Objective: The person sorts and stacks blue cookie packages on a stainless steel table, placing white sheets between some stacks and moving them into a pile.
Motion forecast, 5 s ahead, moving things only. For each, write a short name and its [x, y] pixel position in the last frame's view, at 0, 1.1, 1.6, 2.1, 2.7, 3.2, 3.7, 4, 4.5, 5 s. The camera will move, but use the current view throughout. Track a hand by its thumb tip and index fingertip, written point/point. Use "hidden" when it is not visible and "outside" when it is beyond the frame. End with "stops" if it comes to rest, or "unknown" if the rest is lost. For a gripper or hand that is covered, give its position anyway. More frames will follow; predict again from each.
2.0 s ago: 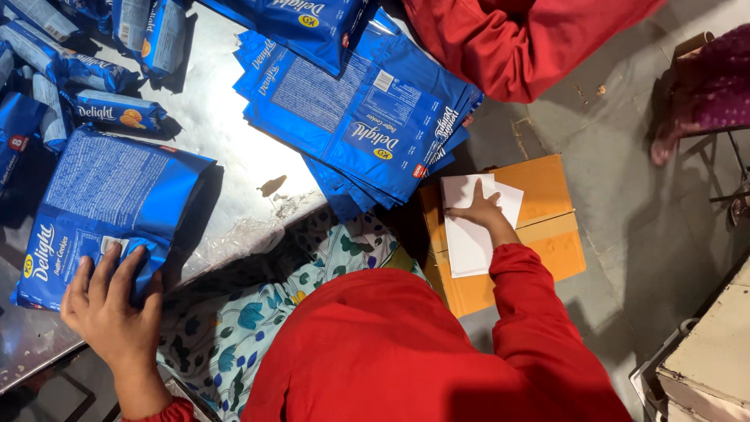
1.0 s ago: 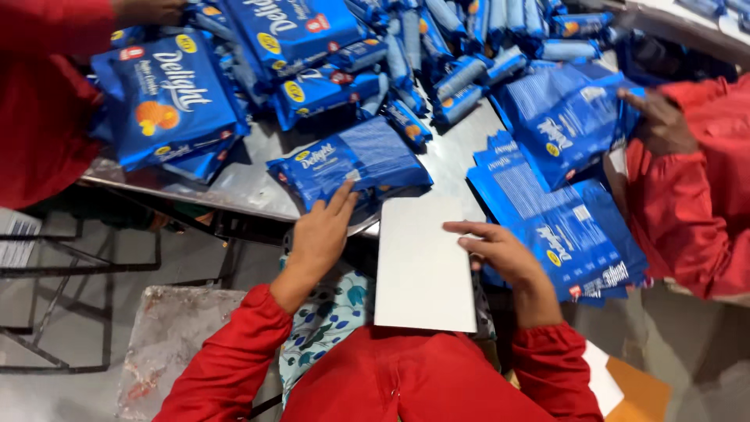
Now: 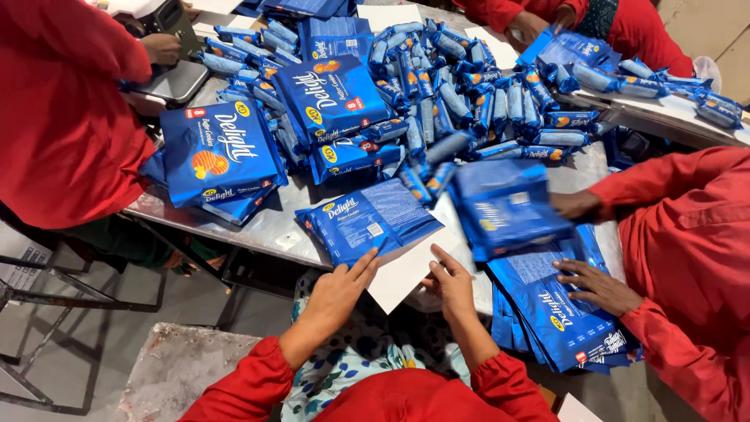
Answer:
blue Delight cookie bag: [369, 223] [373, 226] [389, 225] [377, 214] [277, 157] [223, 139] [240, 144] stops
blue Delight cookie bag: [506, 206] [506, 206] [506, 206] [506, 206] [506, 206] [506, 206] [490, 202] [477, 209] [447, 223] [445, 219]
left hand: [351, 287]/[372, 258] [365, 298]/[388, 260] [380, 304]/[399, 263] [370, 241]/[380, 229] [210, 164]/[216, 161] [175, 175]/[178, 171] [185, 179]/[177, 175] [310, 240]/[301, 224] [435, 281]/[448, 246] [430, 267]/[437, 244]
right hand: [433, 265]/[434, 248] [412, 241]/[414, 220] [396, 222]/[389, 215] [439, 242]/[441, 235] [430, 244]/[434, 228] [422, 247]/[421, 235] [462, 226]/[462, 219] [478, 222]/[497, 205] [563, 365]/[550, 365] outside/[568, 417]

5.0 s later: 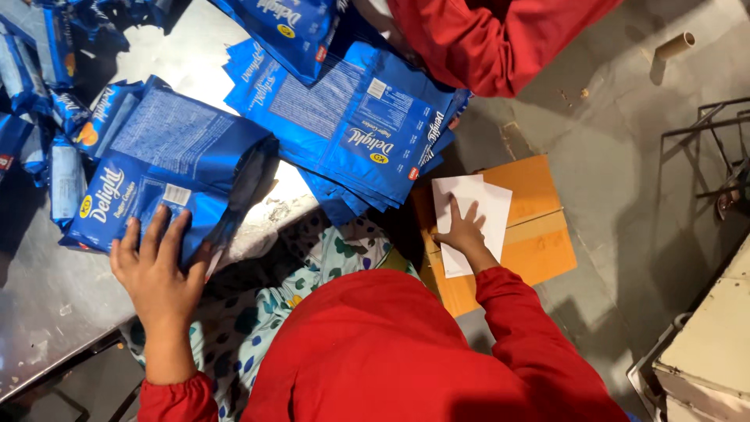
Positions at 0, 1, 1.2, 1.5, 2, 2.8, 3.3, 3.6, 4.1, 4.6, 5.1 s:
blue Delight cookie bag: [170, 176] [143, 209] [136, 215] [128, 213] [121, 221] [144, 217] [92, 221] outside outside outside outside
white card sheet: [478, 225] [403, 239] [343, 232] [272, 231] [260, 223] hidden hidden hidden hidden hidden hidden
blue Delight cookie bag: [287, 26] [287, 26] [287, 26] [287, 26] [287, 26] [287, 26] [287, 26] [287, 26] [287, 26] [287, 26] [205, 127]
left hand: [207, 244]/[186, 217] [195, 267]/[182, 242] [185, 271]/[173, 238] [184, 272]/[178, 235] [195, 280]/[186, 249] [213, 300]/[198, 259] [101, 234]/[87, 212] outside outside outside [137, 289]/[114, 271]
right hand: [432, 241]/[455, 198] [447, 204]/[425, 193] [386, 206]/[369, 192] [306, 209]/[296, 195] [289, 206]/[280, 181] [247, 190]/[252, 172] [264, 181]/[267, 159] [265, 181]/[267, 157] [263, 187]/[262, 165] [256, 179]/[250, 169] [237, 143]/[242, 103]

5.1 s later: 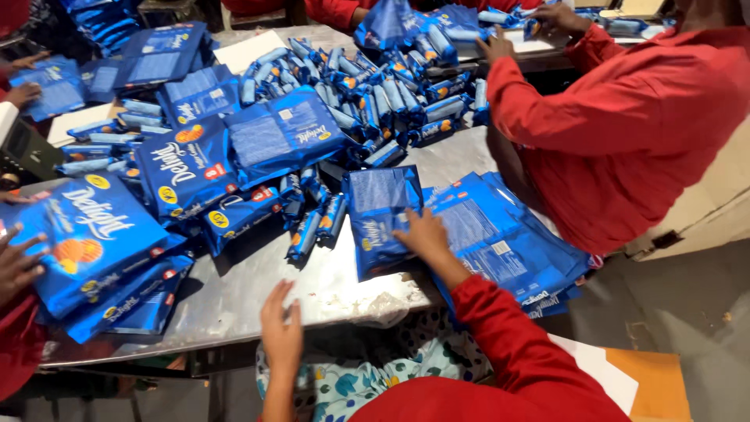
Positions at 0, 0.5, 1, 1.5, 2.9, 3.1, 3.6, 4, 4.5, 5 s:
blue Delight cookie bag: [384, 218] [406, 226] [424, 232] [421, 237] [404, 236] [403, 240] [356, 253] [357, 252] [355, 247] [344, 250]
white card sheet: hidden [579, 384] [581, 392] [581, 389] [656, 307] [635, 253] [423, 322] [432, 341] [414, 290] [404, 277]
left hand: [296, 305]/[290, 285] [387, 300]/[392, 265] [374, 304]/[377, 274] [367, 312]/[372, 278] [378, 314]/[389, 295] [374, 308]/[377, 292] [356, 298]/[363, 277] [357, 297]/[365, 275] [355, 311]/[369, 283] [361, 315]/[373, 286]
right hand: [394, 236]/[407, 213] [570, 307]/[575, 299] [533, 390]/[564, 354] [554, 389]/[567, 355] [681, 338]/[681, 297] [677, 289]/[677, 262] [457, 323]/[446, 305] [458, 337]/[445, 322] [429, 290]/[428, 272] [402, 271]/[403, 255]

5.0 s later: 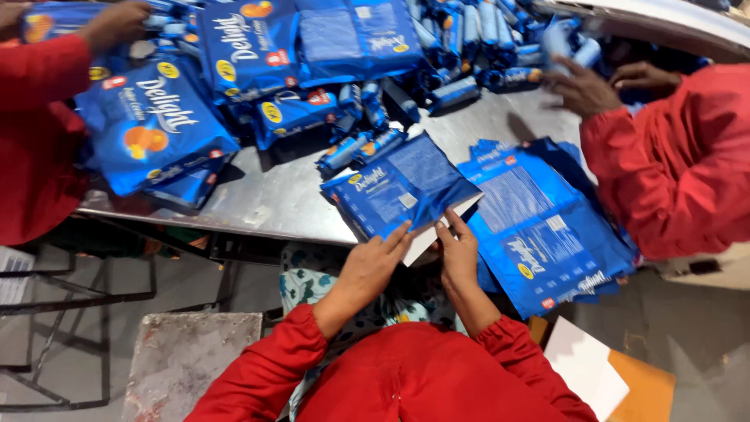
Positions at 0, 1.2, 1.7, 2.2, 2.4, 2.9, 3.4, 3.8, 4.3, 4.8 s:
blue Delight cookie bag: [401, 191] [382, 213] [332, 184] [55, 119] outside [38, 126] hidden hidden hidden hidden
blue Delight cookie bag: [357, 39] [357, 39] [357, 39] [357, 39] [357, 39] [357, 39] [357, 39] [357, 39] [369, 35] [381, 53]
left hand: [390, 258]/[409, 233] [388, 248]/[411, 243] [349, 124]/[351, 112] [150, 94]/[158, 87] [104, 134]/[111, 122] [121, 159]/[117, 153] [191, 193]/[167, 187] [285, 189]/[287, 180] [294, 180]/[294, 175] [301, 187]/[300, 183]
right hand: [439, 225]/[444, 210] [458, 220]/[467, 210] [462, 222]/[475, 205] [461, 227]/[470, 209] [463, 229]/[470, 212] [461, 228]/[466, 213] [454, 226]/[454, 216] [408, 179]/[410, 163] [416, 18]/outside outside

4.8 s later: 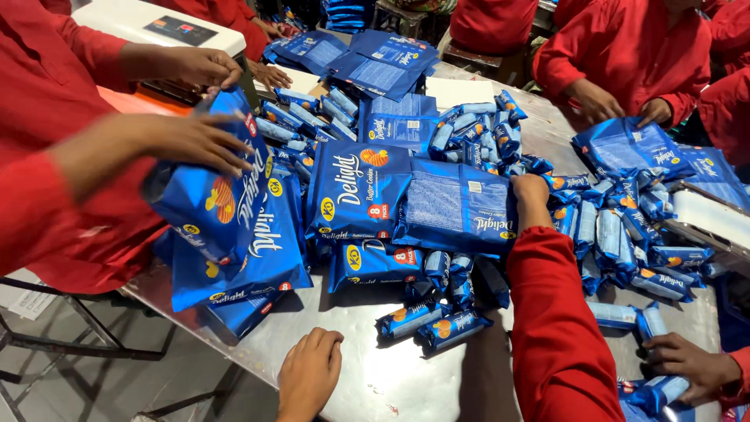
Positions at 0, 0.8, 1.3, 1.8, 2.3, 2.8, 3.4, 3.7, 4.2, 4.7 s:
blue Delight cookie bag: [457, 207] [445, 420] outside [419, 408] [436, 405] [425, 396] [441, 367] [419, 379] [419, 393] [414, 375]
left hand: [337, 347]/[338, 340] [345, 363]/[348, 331] outside/[314, 402] outside/[336, 407] outside/[369, 410] [349, 394]/[378, 360] [342, 385]/[363, 348] [327, 405]/[340, 365] [328, 412]/[319, 394] [334, 391]/[325, 379]
right hand: [510, 172]/[519, 178] [572, 380]/[567, 369] outside [530, 406]/[519, 390] [533, 419]/[523, 403] outside [542, 420]/[555, 416] outside outside outside

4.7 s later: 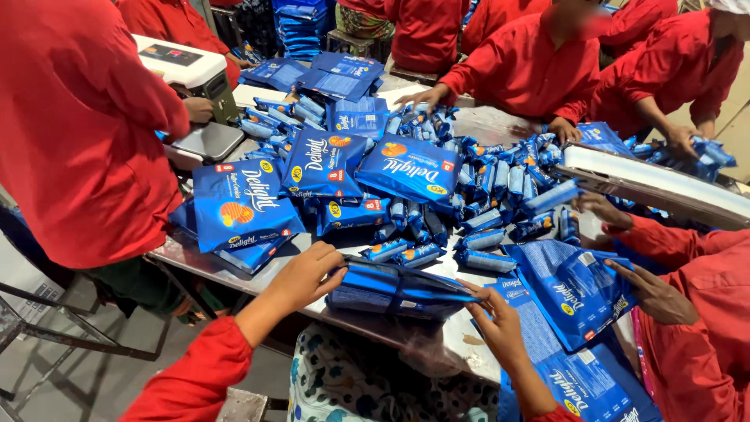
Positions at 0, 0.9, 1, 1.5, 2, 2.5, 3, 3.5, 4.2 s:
blue Delight cookie bag: [401, 291] [380, 252] [337, 222] [258, 184] [209, 110] stops
blue Delight cookie bag: [408, 169] [408, 169] [408, 169] [408, 169] [408, 169] [416, 176] [422, 150] [441, 287] [400, 263]
left hand: [345, 278]/[338, 270] [285, 226]/[295, 235] [245, 220]/[259, 224] [185, 207]/[190, 201] [273, 211]/[267, 204] [335, 260]/[336, 257] [335, 262]/[337, 258] [359, 251]/[374, 250] [322, 236]/[337, 235]
right hand: [466, 307]/[468, 306] [453, 308]/[461, 288] [433, 323]/[438, 302] [427, 331]/[428, 315] [440, 264]/[442, 254] [465, 163]/[474, 180] [477, 124]/[474, 130] [512, 226]/[506, 232] [477, 265]/[466, 265]

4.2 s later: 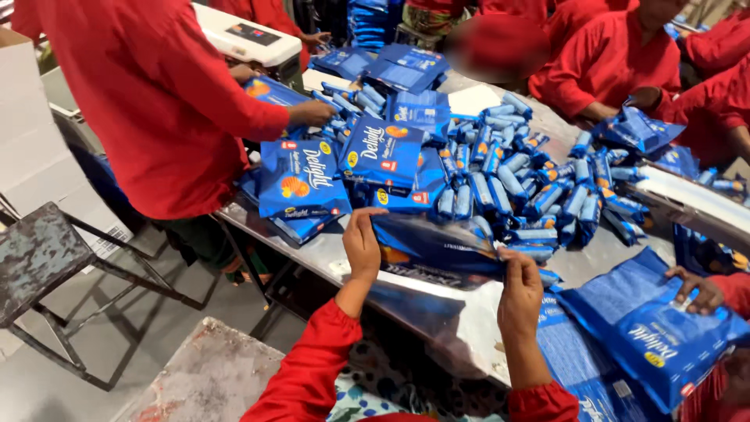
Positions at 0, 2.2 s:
blue Delight cookie bag: [650, 326] [487, 314]
right hand: [516, 263]/[504, 261] [489, 313]/[508, 296]

